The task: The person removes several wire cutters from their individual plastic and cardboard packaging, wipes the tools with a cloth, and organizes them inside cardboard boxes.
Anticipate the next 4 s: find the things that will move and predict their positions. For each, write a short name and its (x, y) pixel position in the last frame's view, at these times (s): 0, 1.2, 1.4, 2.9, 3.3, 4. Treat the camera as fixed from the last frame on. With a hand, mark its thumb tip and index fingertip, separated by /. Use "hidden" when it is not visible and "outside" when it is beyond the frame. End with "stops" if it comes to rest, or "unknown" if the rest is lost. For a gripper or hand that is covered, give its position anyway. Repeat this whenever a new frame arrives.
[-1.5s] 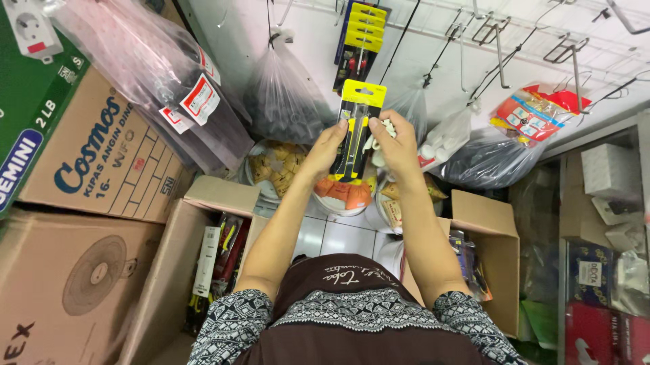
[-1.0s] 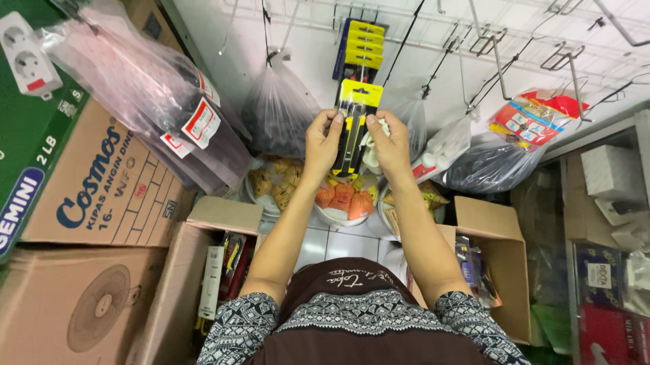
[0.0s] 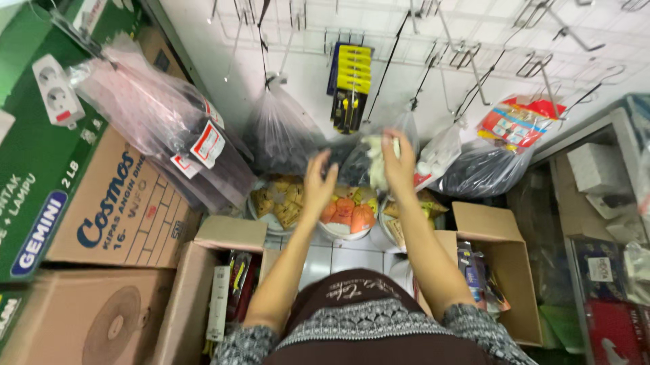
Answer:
pale yellow cloth: (378, 159) outside outside outside outside outside
packaged yellow-handled pliers: hidden hidden hidden (191, 355) (206, 327) (198, 330)
left hand: (335, 167)/(329, 152) outside/(337, 361) outside outside (221, 352)/(195, 354) (198, 344)/(202, 340)
right hand: (385, 140)/(385, 132) outside outside outside outside outside

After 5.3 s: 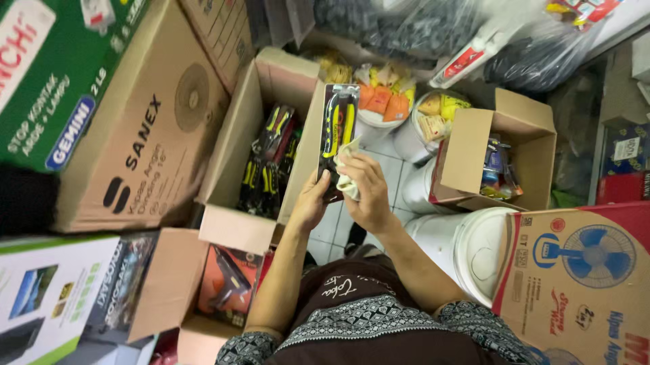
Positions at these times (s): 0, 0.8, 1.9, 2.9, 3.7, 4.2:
pale yellow cloth: (347, 172) (527, 117) (485, 83) (482, 71) (495, 69) (462, 83)
packaged yellow-handled pliers: (338, 137) (488, 120) (449, 75) (444, 99) (481, 56) (444, 52)
left hand: (325, 172)/(338, 165) (445, 115)/(477, 110) (442, 67)/(459, 65) (453, 73)/(464, 79) (490, 68)/(479, 37) (455, 48)/(453, 39)
right hand: (346, 185)/(344, 167) (531, 107)/(537, 98) (474, 85)/(496, 62) (472, 78)/(503, 45) (479, 66)/(500, 48) (454, 87)/(468, 67)

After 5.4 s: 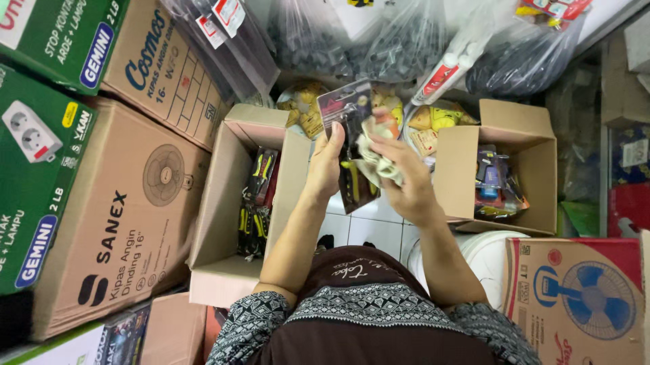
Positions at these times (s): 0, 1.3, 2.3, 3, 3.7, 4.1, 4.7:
pale yellow cloth: (377, 155) (348, 163) (415, 158) (354, 183) (359, 165) (403, 176) (387, 208)
packaged yellow-handled pliers: (351, 145) (300, 112) (299, 117) (308, 116) (311, 117) (326, 131) (366, 134)
left hand: (336, 126)/(365, 117) (281, 104)/(314, 92) (249, 112)/(301, 82) (280, 109)/(309, 89) (289, 120)/(326, 99) (302, 109)/(321, 96) (369, 132)/(387, 115)
right hand: (382, 168)/(378, 146) (350, 196)/(338, 176) (415, 164)/(422, 144) (370, 191)/(366, 171) (363, 183)/(360, 159) (393, 199)/(407, 159) (401, 184)/(396, 167)

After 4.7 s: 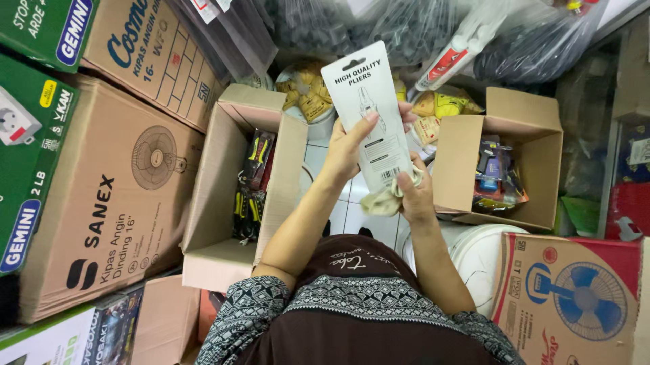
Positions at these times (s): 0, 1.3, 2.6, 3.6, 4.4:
pale yellow cloth: (387, 197) (416, 188) (408, 27) outside outside
packaged yellow-handled pliers: (370, 119) (338, 122) (377, 37) (374, 20) (444, 27)
left hand: (373, 117)/(393, 100) (338, 100)/(337, 86) outside outside outside
right hand: (403, 172)/(399, 154) (405, 184)/(406, 171) (400, 21)/outside outside outside

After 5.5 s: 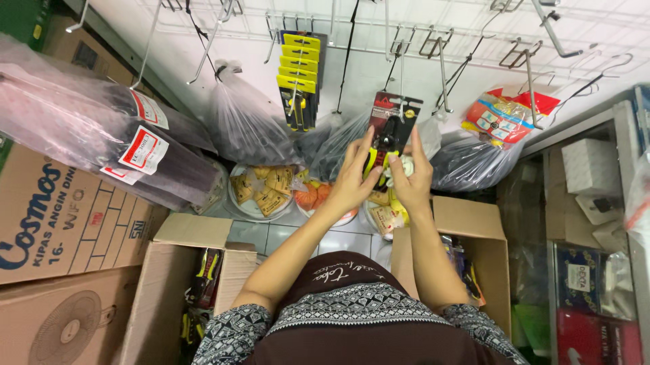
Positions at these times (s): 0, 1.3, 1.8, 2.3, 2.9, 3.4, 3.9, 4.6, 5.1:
pale yellow cloth: (400, 168) (326, 217) (315, 278) outside outside outside outside outside outside
packaged yellow-handled pliers: (388, 139) (396, 110) stops
left hand: (379, 169)/(369, 127) (333, 216)/(339, 207) (320, 273)/(321, 262) outside/(310, 356) outside outside outside outside outside
right hand: (392, 155)/(414, 125) (331, 216)/(322, 202) (317, 298)/(315, 271) outside outside outside outside outside outside

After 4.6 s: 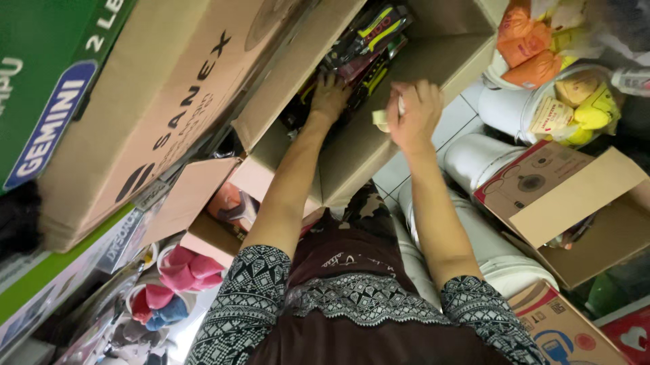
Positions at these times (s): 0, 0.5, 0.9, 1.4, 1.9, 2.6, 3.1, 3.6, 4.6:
pale yellow cloth: (385, 118) (382, 112) (421, 173) (483, 259) (585, 310) outside outside outside outside
packaged yellow-handled pliers: (308, 93) (310, 89) (348, 107) (538, 202) (617, 273) (641, 249) outside outside outside
left hand: (344, 96)/(348, 90) (324, 118)/(324, 121) (322, 136)/(314, 126) (465, 243)/(479, 213) outside outside outside outside outside
right hand: (394, 92)/(395, 85) (394, 88)/(397, 82) (452, 147)/(442, 143) (515, 237)/(520, 214) (603, 285)/(620, 263) outside outside outside outside

